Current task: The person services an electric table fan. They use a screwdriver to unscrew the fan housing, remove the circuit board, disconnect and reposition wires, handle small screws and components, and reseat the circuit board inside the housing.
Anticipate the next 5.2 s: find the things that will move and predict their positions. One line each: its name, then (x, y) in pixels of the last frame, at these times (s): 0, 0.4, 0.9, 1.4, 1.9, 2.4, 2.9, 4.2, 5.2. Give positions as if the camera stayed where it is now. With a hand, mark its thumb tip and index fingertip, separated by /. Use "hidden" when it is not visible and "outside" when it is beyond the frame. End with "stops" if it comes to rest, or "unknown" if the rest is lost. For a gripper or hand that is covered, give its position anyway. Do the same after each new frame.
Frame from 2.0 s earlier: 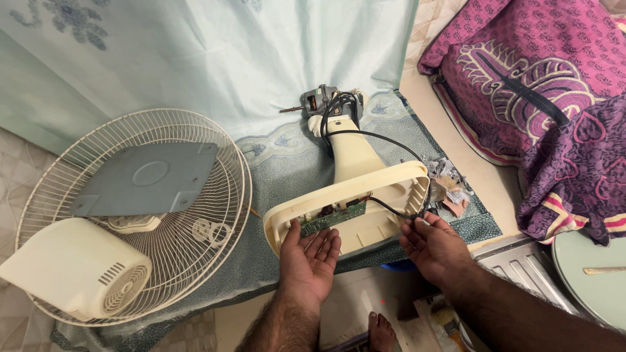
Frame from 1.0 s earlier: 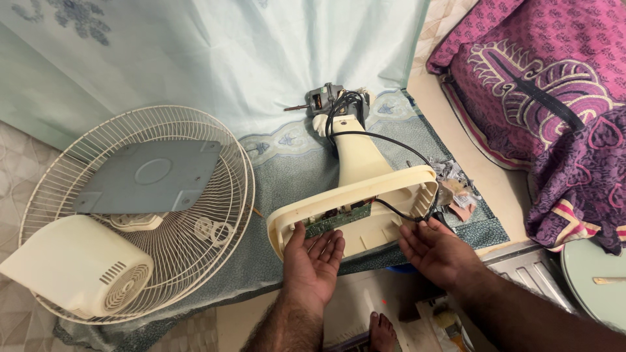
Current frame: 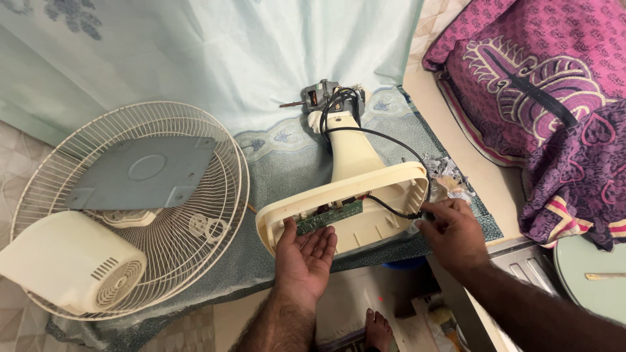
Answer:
right hand: (419, 227)/(420, 209) (421, 224)/(420, 214) (421, 229)/(421, 216) (416, 222)/(415, 217) (418, 227)/(414, 217) (417, 233)/(428, 222) (360, 207)/(353, 217) (352, 202)/(341, 213) (351, 205)/(338, 215)

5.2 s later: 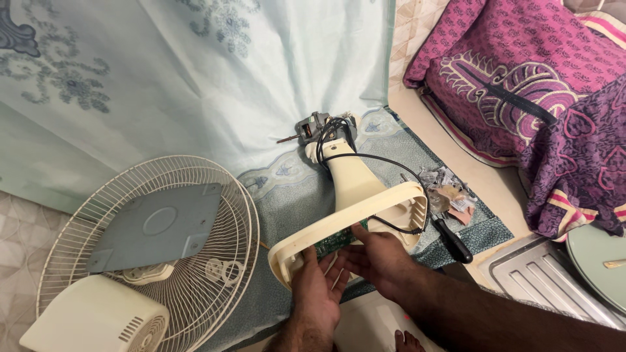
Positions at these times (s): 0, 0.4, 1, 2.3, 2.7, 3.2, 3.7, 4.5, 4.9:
left hand: (306, 244)/(320, 251) (314, 242)/(321, 247) (312, 246)/(321, 254) (352, 257)/(352, 256) (308, 270)/(321, 272) (250, 296)/(267, 294) (206, 341)/(228, 328) (224, 341)/(240, 325) (274, 298)/(287, 292)
right hand: (357, 226)/(347, 237) (357, 225)/(350, 236) (363, 232)/(357, 242) (397, 245)/(393, 247) (370, 247)/(367, 248) (322, 276)/(316, 279) (262, 334)/(267, 326) (297, 330)/(299, 329) (359, 294)/(358, 295)

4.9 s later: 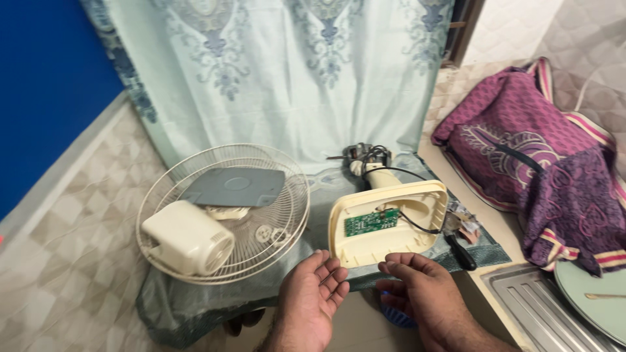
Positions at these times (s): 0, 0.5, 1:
left hand: (320, 255)/(328, 258) (362, 237)/(368, 240) (370, 237)/(376, 242)
right hand: (389, 259)/(386, 264) (441, 241)/(436, 241) (439, 259)/(437, 255)

